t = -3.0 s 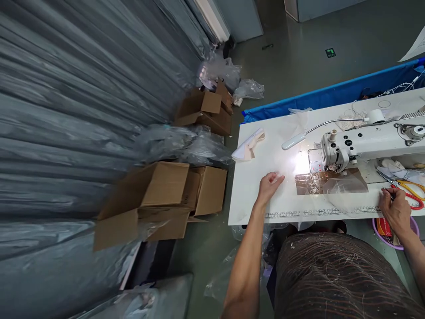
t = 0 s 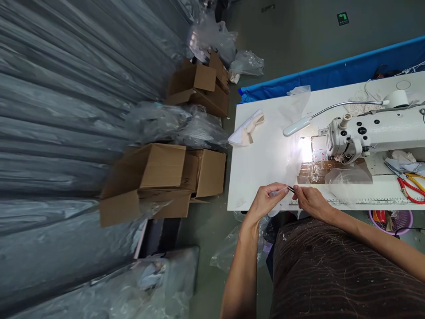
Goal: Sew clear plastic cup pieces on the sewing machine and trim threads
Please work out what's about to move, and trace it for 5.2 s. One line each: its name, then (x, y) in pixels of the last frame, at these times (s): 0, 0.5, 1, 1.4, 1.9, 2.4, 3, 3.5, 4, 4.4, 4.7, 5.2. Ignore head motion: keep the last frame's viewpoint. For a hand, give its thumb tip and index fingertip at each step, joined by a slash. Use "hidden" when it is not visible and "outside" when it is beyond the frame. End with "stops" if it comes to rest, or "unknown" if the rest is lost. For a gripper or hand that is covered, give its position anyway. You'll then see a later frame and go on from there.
blue-handled thread snips: (294, 190) (293, 188) (293, 190) (302, 188) (313, 186) (300, 172) (289, 173) (287, 171) (297, 170) (322, 191) (345, 202) (355, 206)
translucent sewn cup piece: (284, 191) (284, 191) (283, 192) (275, 175) (287, 168) (281, 173) (279, 174) (279, 173) (280, 176) (299, 197) (317, 204) (326, 209)
left hand: (291, 190)/(292, 191) (292, 191)/(291, 194) (291, 191)/(291, 193) (272, 171)/(273, 172) (289, 170)/(291, 165) (284, 179)/(278, 181) (282, 173)/(283, 173) (283, 173)/(284, 173) (283, 175)/(283, 175) (304, 195)/(295, 191) (320, 204)/(315, 198) (330, 208)/(326, 204)
right hand: (291, 184)/(292, 202) (290, 186)/(292, 200) (288, 188)/(292, 199) (303, 181)/(299, 197) (315, 181)/(310, 195) (299, 166)/(296, 182) (288, 167)/(289, 183) (281, 167)/(288, 180) (287, 169)/(288, 177) (306, 193)/(309, 197) (329, 202)/(329, 205) (339, 207)/(338, 210)

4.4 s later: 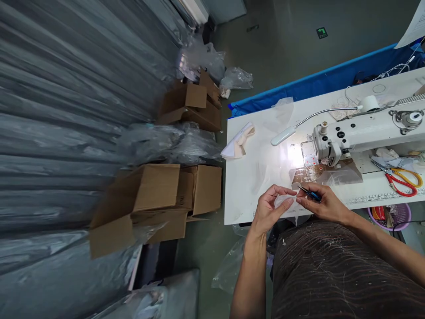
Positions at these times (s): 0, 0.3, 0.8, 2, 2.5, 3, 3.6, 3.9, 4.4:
blue-handled thread snips: (311, 194) (333, 202) (342, 205) (316, 206) (331, 198) (331, 212) (351, 208) (351, 216) (343, 211)
translucent sewn cup piece: (290, 203) (308, 208) (316, 211) (308, 215) (308, 216) (307, 230) (321, 221) (327, 227) (320, 228)
left hand: (294, 200)/(287, 197) (310, 207)/(307, 202) (319, 209)/(317, 206) (314, 210)/(309, 211) (292, 206)/(305, 199) (306, 227)/(284, 206) (320, 216)/(302, 196) (330, 218)/(307, 197) (318, 219)/(301, 200)
right hand: (295, 198)/(300, 201) (318, 204)/(319, 207) (327, 207)/(328, 210) (315, 203)/(318, 215) (318, 204)/(316, 202) (319, 217)/(320, 217) (337, 209)/(332, 200) (337, 222)/(327, 214) (329, 215)/(324, 213)

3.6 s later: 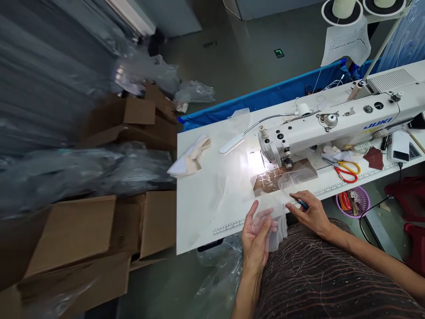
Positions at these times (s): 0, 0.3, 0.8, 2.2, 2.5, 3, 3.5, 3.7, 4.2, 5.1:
blue-handled thread snips: (300, 203) (299, 210) (291, 207) (271, 197) (289, 201) (291, 212) (296, 203) (291, 203) (289, 207) (277, 200)
translucent sewn cup piece: (274, 222) (279, 226) (272, 228) (253, 225) (269, 228) (274, 222) (274, 201) (266, 199) (264, 208) (263, 207)
left hand: (269, 216)/(256, 201) (277, 216)/(261, 201) (267, 220)/(255, 206) (220, 234)/(245, 206) (229, 246)/(258, 239) (259, 234)/(278, 220) (275, 191)/(264, 189) (269, 188)/(264, 189) (266, 193)/(258, 187) (268, 197)/(262, 189)
right hand: (286, 206)/(286, 199) (283, 218)/(281, 214) (275, 213)/(278, 214) (251, 210)/(256, 203) (271, 211)/(271, 204) (284, 215)/(277, 210) (280, 206)/(286, 211) (276, 204)/(283, 212) (275, 209)/(281, 216) (276, 196)/(273, 211)

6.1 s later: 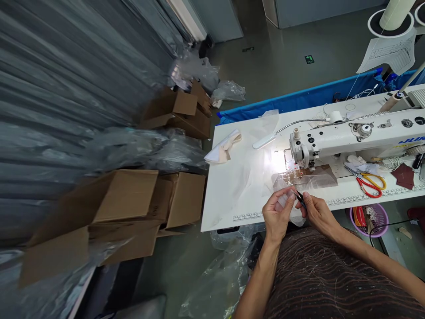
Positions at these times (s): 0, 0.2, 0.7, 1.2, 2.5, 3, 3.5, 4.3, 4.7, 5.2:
blue-handled thread snips: (301, 198) (300, 199) (298, 196) (299, 196) (307, 201) (318, 196) (323, 198) (317, 196) (314, 202) (313, 203)
translucent sewn cup piece: (289, 203) (289, 203) (288, 202) (290, 201) (290, 202) (296, 199) (290, 207) (294, 207) (296, 209) (285, 201)
left hand: (294, 195)/(290, 189) (294, 196)/(289, 189) (296, 196)/(290, 187) (298, 195)/(292, 186) (294, 194)/(287, 186) (289, 194)/(277, 180) (288, 192)/(290, 191) (268, 200)/(277, 185) (293, 204)/(290, 197) (296, 199)/(289, 201)
right hand: (303, 191)/(295, 209) (302, 191)/(296, 209) (300, 192)/(299, 209) (301, 190)/(299, 208) (309, 188)/(303, 205) (303, 199)/(305, 199) (304, 201)/(301, 202) (300, 198)/(303, 200) (296, 206)/(302, 209) (297, 205)/(299, 207)

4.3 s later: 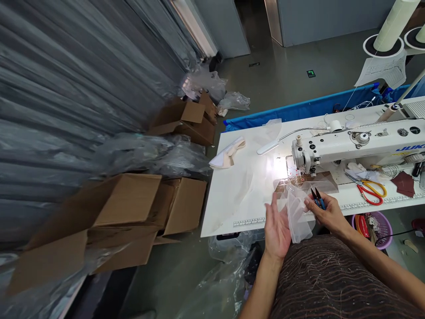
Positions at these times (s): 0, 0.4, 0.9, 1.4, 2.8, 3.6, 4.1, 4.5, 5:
blue-handled thread snips: (318, 199) (315, 206) (314, 207) (311, 208) (304, 206) (303, 202) (302, 201) (318, 197) (318, 219)
translucent sewn cup piece: (296, 211) (297, 213) (287, 205) (288, 207) (290, 210) (291, 208) (290, 207) (292, 211) (297, 230)
left hand: (271, 203)/(279, 190) (295, 208)/(291, 201) (298, 202)/(291, 205) (299, 203)/(292, 199) (303, 208)/(293, 199) (301, 206)/(294, 195) (301, 206)/(295, 196) (287, 199)/(289, 194) (290, 224)/(280, 214)
right hand: (301, 201)/(305, 204) (298, 209)/(303, 213) (299, 208)/(301, 212) (300, 210)/(306, 216) (306, 201)/(307, 223) (303, 199)/(305, 215) (302, 198)/(305, 214) (313, 197)/(313, 210) (310, 226)/(315, 226)

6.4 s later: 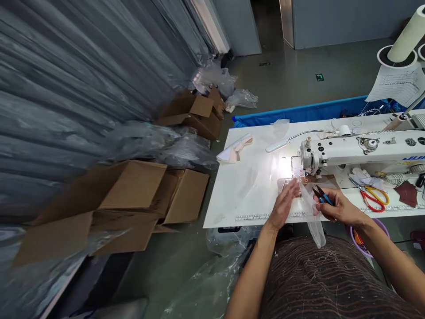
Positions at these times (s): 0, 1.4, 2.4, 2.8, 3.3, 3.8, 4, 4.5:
blue-handled thread snips: (322, 196) (325, 199) (323, 195) (324, 195) (318, 197) (315, 196) (321, 197) (328, 204)
translucent sewn cup piece: (309, 211) (307, 212) (302, 203) (303, 206) (304, 201) (302, 199) (304, 202) (304, 204)
left hand: (292, 193)/(298, 183) (267, 221)/(292, 221) (312, 201)/(306, 199) (314, 200)/(307, 198) (316, 196)/(307, 198) (314, 193)/(305, 194) (313, 193)/(301, 188) (312, 196)/(304, 194)
right hand: (312, 205)/(315, 204) (311, 200)/(312, 202) (312, 196)/(308, 197) (314, 194)/(314, 199) (323, 196)/(318, 213) (318, 195)/(313, 204) (316, 199)/(314, 205) (318, 201)/(318, 210)

